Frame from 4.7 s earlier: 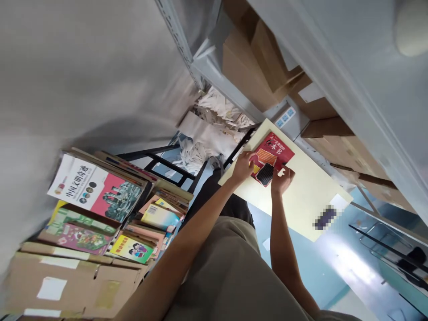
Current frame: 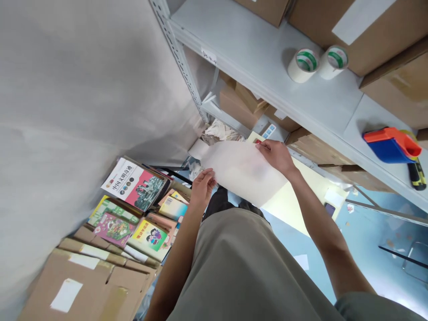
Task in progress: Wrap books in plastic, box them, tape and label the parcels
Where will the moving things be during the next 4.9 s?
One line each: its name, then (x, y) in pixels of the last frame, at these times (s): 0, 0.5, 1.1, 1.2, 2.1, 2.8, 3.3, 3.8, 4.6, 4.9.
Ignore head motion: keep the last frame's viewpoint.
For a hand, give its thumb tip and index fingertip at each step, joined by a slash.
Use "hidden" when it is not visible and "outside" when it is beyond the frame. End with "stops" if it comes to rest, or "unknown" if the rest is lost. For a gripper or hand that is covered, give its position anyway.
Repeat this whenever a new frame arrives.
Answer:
red book: (261, 171) (261, 171) (261, 171) (261, 171) (261, 171) (259, 159) (294, 149) (301, 196) (284, 190) (285, 190)
translucent plastic wrap sheet: (245, 171) (314, 202) (288, 188) (287, 189) (279, 181) (278, 186) (285, 188) (323, 202) (309, 198) (306, 200)
left hand: (214, 171)/(210, 169) (279, 204)/(272, 201) (282, 198)/(277, 196) (271, 189)/(269, 184) (250, 163)/(252, 158) (259, 148)/(256, 146) (294, 152)/(295, 148) (302, 185)/(293, 180) (283, 184)/(278, 179) (284, 184)/(278, 180)
right hand: (257, 145)/(259, 151) (321, 169)/(320, 174) (303, 182)/(300, 183) (301, 182)/(299, 183) (254, 180)/(256, 186) stops

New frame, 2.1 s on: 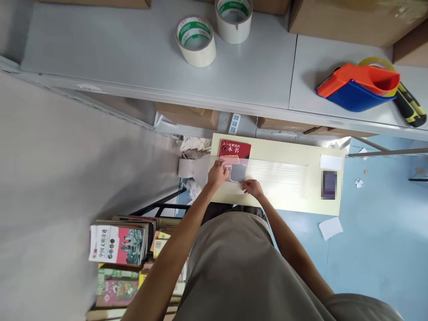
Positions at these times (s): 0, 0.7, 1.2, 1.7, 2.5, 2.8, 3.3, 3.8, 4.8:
red book: (233, 160) (234, 159) (265, 141) (303, 187) (285, 179) (285, 179) (285, 178) (283, 178) (283, 182)
translucent plastic wrap sheet: (261, 177) (264, 180) (272, 179) (316, 180) (305, 177) (304, 179) (292, 174) (289, 176) (289, 176)
left hand: (226, 168)/(227, 162) (229, 148)/(225, 147) (256, 143)/(256, 139) (283, 174)/(273, 170) (271, 173)/(265, 170) (271, 173)/(265, 170) (272, 180)/(265, 173) (278, 182)/(267, 176) (290, 198)/(286, 185)

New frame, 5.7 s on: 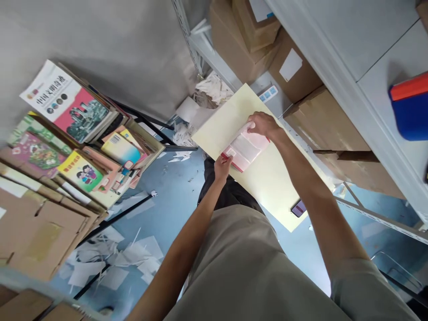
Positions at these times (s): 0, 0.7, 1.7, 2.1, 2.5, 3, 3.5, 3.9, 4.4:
red book: (245, 147) (246, 142) (290, 154) (253, 149) (244, 147) stops
translucent plastic wrap sheet: (245, 147) (245, 142) (289, 153) (254, 149) (248, 146) (245, 146) stops
yellow and black utility knife: hidden hidden outside (419, 154) (248, 139) (237, 130) (236, 127) (229, 132) hidden
left hand: (234, 156)/(231, 158) (224, 148)/(224, 141) (359, 145)/(369, 141) (247, 138)/(250, 132) (229, 145)/(234, 139) (223, 125)/(236, 126) stops
right hand: (249, 131)/(248, 124) (244, 146)/(245, 136) outside (391, 173)/outside (246, 150)/(250, 142) (232, 137)/(241, 128) (230, 135)/(240, 126) (223, 141)/(234, 129) (205, 163)/(207, 155)

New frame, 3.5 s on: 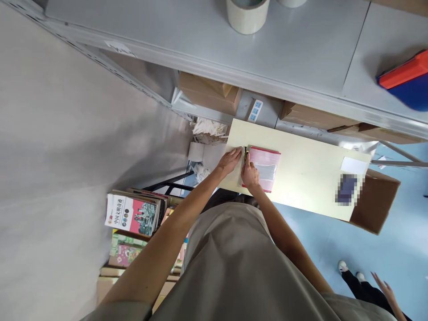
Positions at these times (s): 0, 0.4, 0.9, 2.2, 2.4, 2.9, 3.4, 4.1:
red book: (261, 169) (261, 169) (261, 169) (261, 169) (261, 169) (261, 169) (260, 168) (276, 176)
translucent plastic wrap sheet: (261, 169) (262, 168) (262, 169) (262, 169) (262, 169) (262, 169) (260, 168) (276, 176)
yellow and black utility knife: (247, 158) (243, 166) hidden outside outside outside outside outside
left hand: (235, 160)/(244, 152) (235, 160)/(243, 152) (235, 161)/(244, 152) outside outside (305, 163)/(309, 152) (247, 171)/(246, 166) (267, 173)/(263, 172)
right hand: (245, 167)/(248, 153) (242, 175)/(245, 159) (239, 203)/(237, 193) outside outside outside (276, 178)/(275, 172) (282, 177)/(283, 177)

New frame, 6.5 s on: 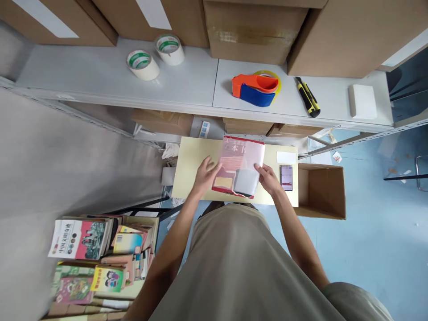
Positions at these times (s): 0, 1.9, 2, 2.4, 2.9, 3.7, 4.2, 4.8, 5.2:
red book: (238, 167) (221, 169) (219, 169) (204, 168) (195, 158) stops
translucent plastic wrap sheet: (239, 167) (221, 169) (219, 169) (204, 168) (195, 158) stops
left hand: (225, 165)/(220, 157) (216, 174)/(216, 174) (210, 173)/(211, 173) (194, 170)/(195, 166) (187, 165)/(184, 154) (164, 236)/(157, 222) (141, 311)/(128, 309) outside outside
right hand: (255, 164)/(251, 168) (229, 169)/(229, 166) (233, 167)/(236, 163) (214, 170)/(216, 170) (199, 160)/(203, 157) (175, 218)/(177, 201) (142, 308)/(145, 287) outside outside

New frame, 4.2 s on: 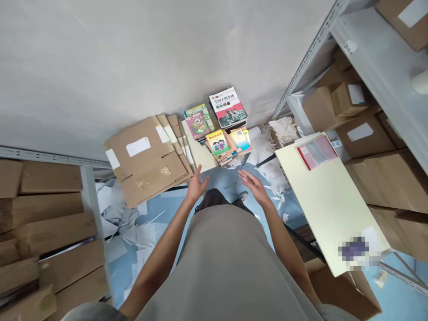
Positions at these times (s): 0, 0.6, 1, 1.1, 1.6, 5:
brown cardboard box with white labels: (144, 160) (140, 162) (134, 165) (135, 167) (193, 172) (390, 204)
left hand: (210, 175)/(201, 165) (165, 194)/(163, 176) (167, 191)/(163, 173) (167, 191)/(161, 172) (148, 144)/(150, 137) (386, 168)/(371, 170)
right hand: (244, 178)/(240, 170) (171, 187)/(176, 184) (159, 183)/(167, 183) (162, 180)/(170, 179) (232, 198)/(235, 190) unknown

